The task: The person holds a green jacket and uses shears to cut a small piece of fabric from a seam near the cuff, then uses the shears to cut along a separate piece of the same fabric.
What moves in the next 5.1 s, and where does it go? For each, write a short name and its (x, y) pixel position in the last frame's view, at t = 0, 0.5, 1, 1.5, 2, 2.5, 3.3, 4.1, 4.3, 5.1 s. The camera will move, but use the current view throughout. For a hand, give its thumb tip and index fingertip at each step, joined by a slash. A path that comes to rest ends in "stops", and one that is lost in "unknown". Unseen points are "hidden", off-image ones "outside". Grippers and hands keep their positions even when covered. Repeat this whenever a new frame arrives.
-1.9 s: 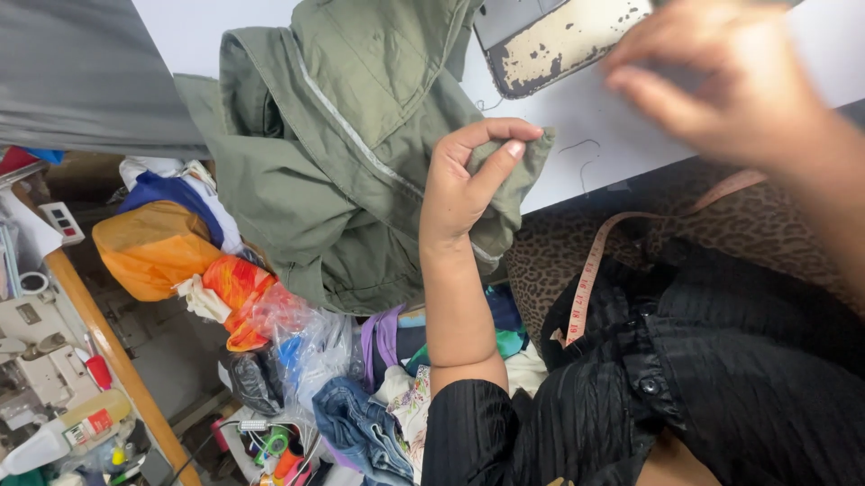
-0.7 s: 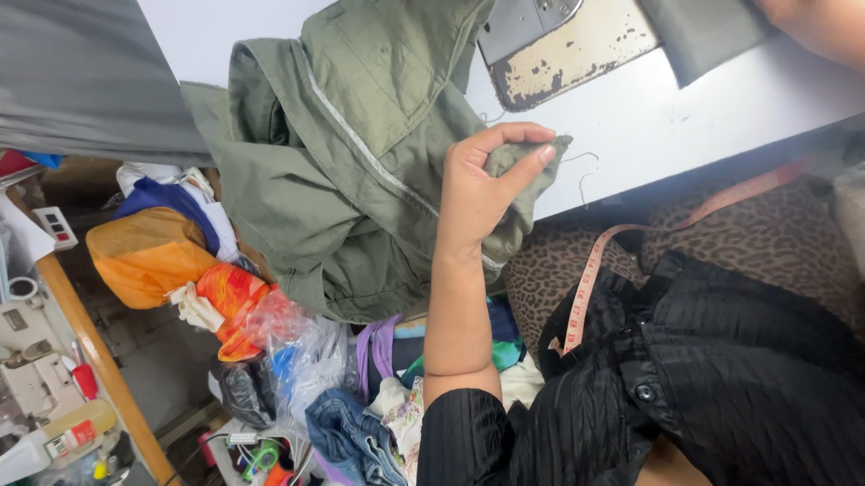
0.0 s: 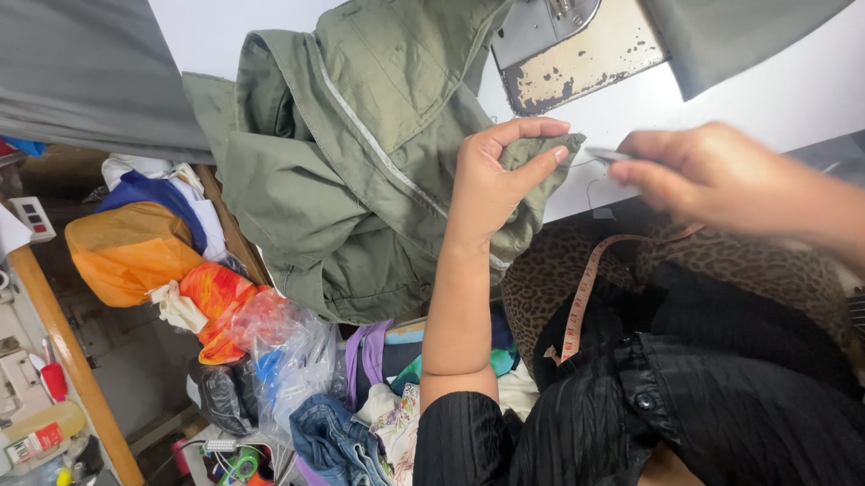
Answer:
black shears with wrapped handle: (669, 182) (649, 205) (646, 207) (644, 219) (662, 198) (639, 203) (673, 203) (643, 243) (655, 245) (652, 243)
left hand: (566, 150)/(567, 132) (567, 154)/(569, 136) (569, 159)/(570, 138) (567, 162)/(568, 144) (562, 169)/(562, 144) (554, 163)/(559, 138) (577, 173)/(570, 185) (580, 158)/(571, 155) (593, 164)/(586, 140) (598, 166)/(595, 145)
right hand: (621, 171)/(644, 190) (592, 176)/(599, 203) (589, 172)/(596, 202) (596, 175)/(619, 216) (603, 161)/(589, 169) (585, 161)/(588, 163) (589, 199)/(592, 186) (605, 185)/(589, 206) (617, 183)/(601, 201) (614, 186)/(599, 205)

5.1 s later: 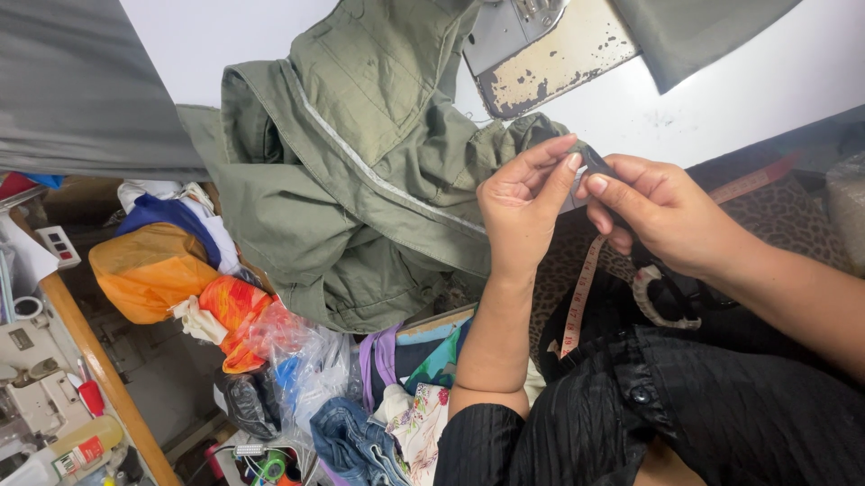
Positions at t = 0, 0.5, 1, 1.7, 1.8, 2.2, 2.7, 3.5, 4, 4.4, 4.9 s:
black shears with wrapped handle: (635, 236) (669, 228) (667, 229) (672, 237) (673, 238) (705, 234) (690, 232) (655, 231) (657, 233) (665, 241) (654, 225)
right hand: (593, 181)/(579, 201) (617, 176)/(609, 212) (603, 184)/(614, 220) (617, 177)/(642, 222) (609, 191)/(633, 231) (589, 256)/(624, 263) (617, 199)/(619, 229) (597, 190)/(609, 223) (594, 201)/(621, 242) (612, 199)/(601, 225) (600, 187)/(604, 217)

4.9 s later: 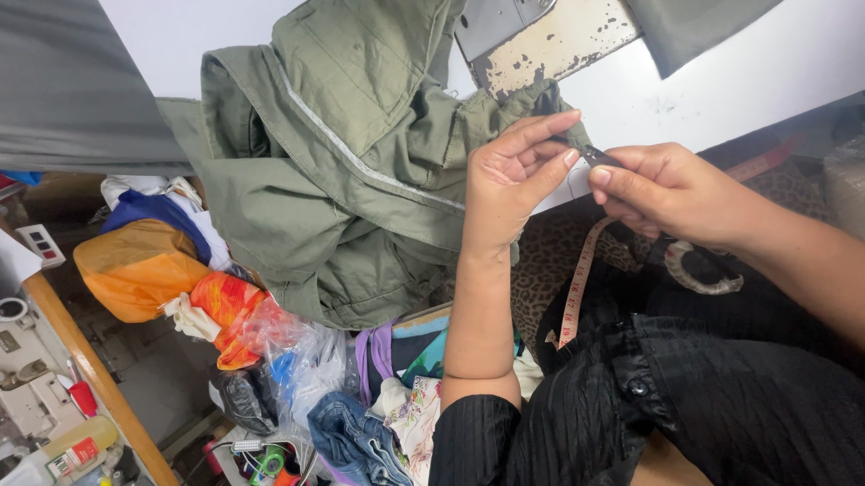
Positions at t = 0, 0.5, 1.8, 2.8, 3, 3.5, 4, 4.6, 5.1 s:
olive green jacket: (357, 169) (356, 169) (357, 170) (358, 171) (358, 171) (360, 174) (364, 173) (373, 162) (375, 164)
black shears with wrapped handle: (653, 217) (651, 219) (668, 199) (676, 189) (659, 188) (705, 195) (670, 166) (678, 165) (698, 194)
left hand: (576, 158)/(574, 119) (577, 163)/(577, 125) (575, 153)/(576, 114) (582, 164)/(582, 117) (584, 164)/(588, 118) (584, 159)/(582, 124) (581, 132)/(590, 98) (596, 109)/(593, 121) (580, 104)/(603, 102)
right hand: (597, 178)/(602, 209) (597, 177)/(618, 215) (596, 149)/(595, 147) (605, 142)/(604, 154) (597, 137)/(598, 159) (650, 141)/(644, 136) (609, 143)/(609, 140) (623, 113)/(626, 122) (657, 109)/(636, 137)

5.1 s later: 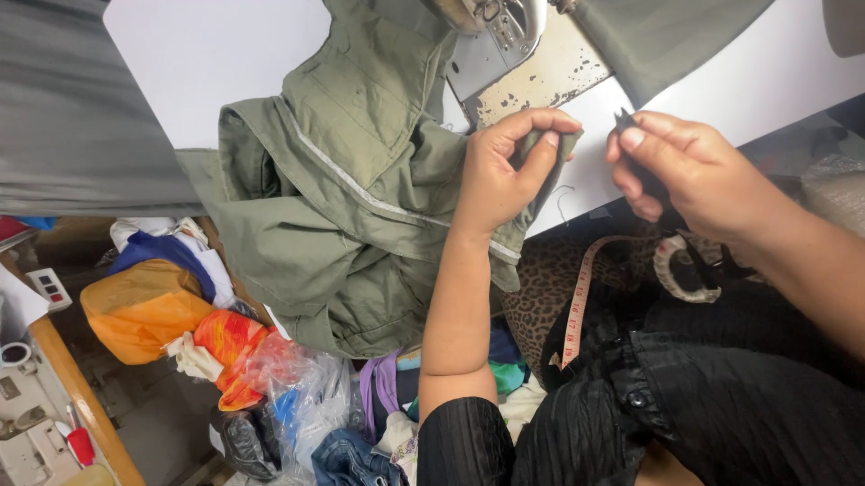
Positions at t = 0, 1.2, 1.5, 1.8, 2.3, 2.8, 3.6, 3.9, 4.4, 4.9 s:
black shears with wrapped handle: (669, 209) (649, 217) (649, 217) (648, 218) (674, 186) (665, 178) (660, 197) (664, 204) (656, 221) (650, 225)
left hand: (555, 135)/(575, 132) (575, 148)/(579, 122) (576, 148)/(580, 122) (577, 150)/(580, 123) (578, 152)/(580, 126) (564, 142)/(581, 124) (566, 147)/(573, 151) (577, 156)/(584, 141) stops
right hand: (624, 136)/(609, 162) (590, 156)/(578, 175) (592, 155)/(578, 175) (594, 153)/(583, 174) (634, 119)/(617, 138) (607, 131)/(615, 136) (598, 151)/(612, 171) (610, 136)/(603, 152) (596, 170)/(594, 195) (601, 163)/(592, 186)

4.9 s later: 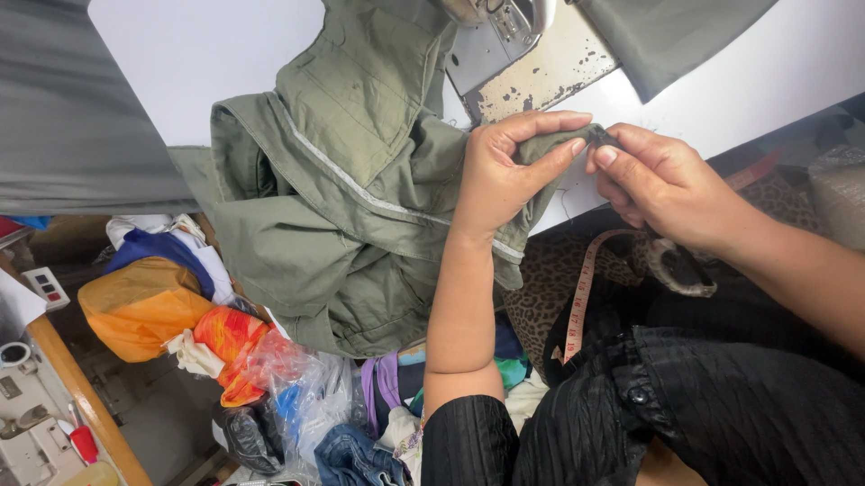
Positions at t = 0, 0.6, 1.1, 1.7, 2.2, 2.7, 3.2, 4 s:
black shears with wrapped handle: (651, 216) (733, 163) (671, 208) (659, 185) (668, 187) (660, 185) (648, 200) (648, 203)
right hand: (602, 152)/(593, 176) (719, 72)/(695, 112) (617, 134)/(618, 174) (603, 149)/(609, 163) (602, 146)/(603, 161) (592, 142)/(596, 158) (593, 153)/(593, 180) (594, 153)/(601, 184)

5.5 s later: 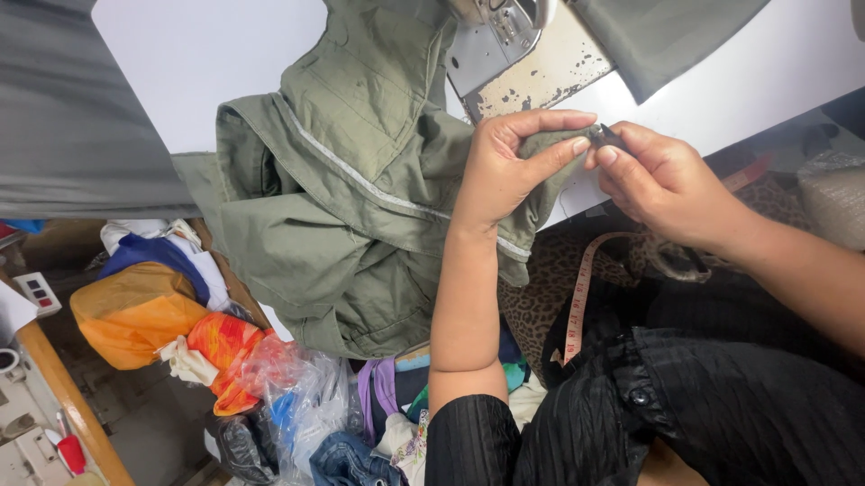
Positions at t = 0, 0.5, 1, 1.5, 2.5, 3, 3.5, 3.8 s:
black shears with wrapped handle: (649, 205) (648, 224) (689, 199) (686, 196) (671, 199) (673, 188) (672, 194) (662, 195)
left hand: (588, 145)/(592, 122) (586, 144)/(563, 131) (586, 160)/(576, 151) (588, 163)/(579, 152) (580, 161)/(584, 155) (578, 155)/(565, 152) (584, 169)/(583, 158) (570, 165)/(579, 164)
right hand: (604, 154)/(590, 171) (607, 155)/(598, 180) (602, 174)/(630, 209) (601, 174)/(638, 205) (600, 164)/(602, 176) (608, 150)/(610, 163) (608, 151)/(591, 138) (598, 146)/(603, 164)

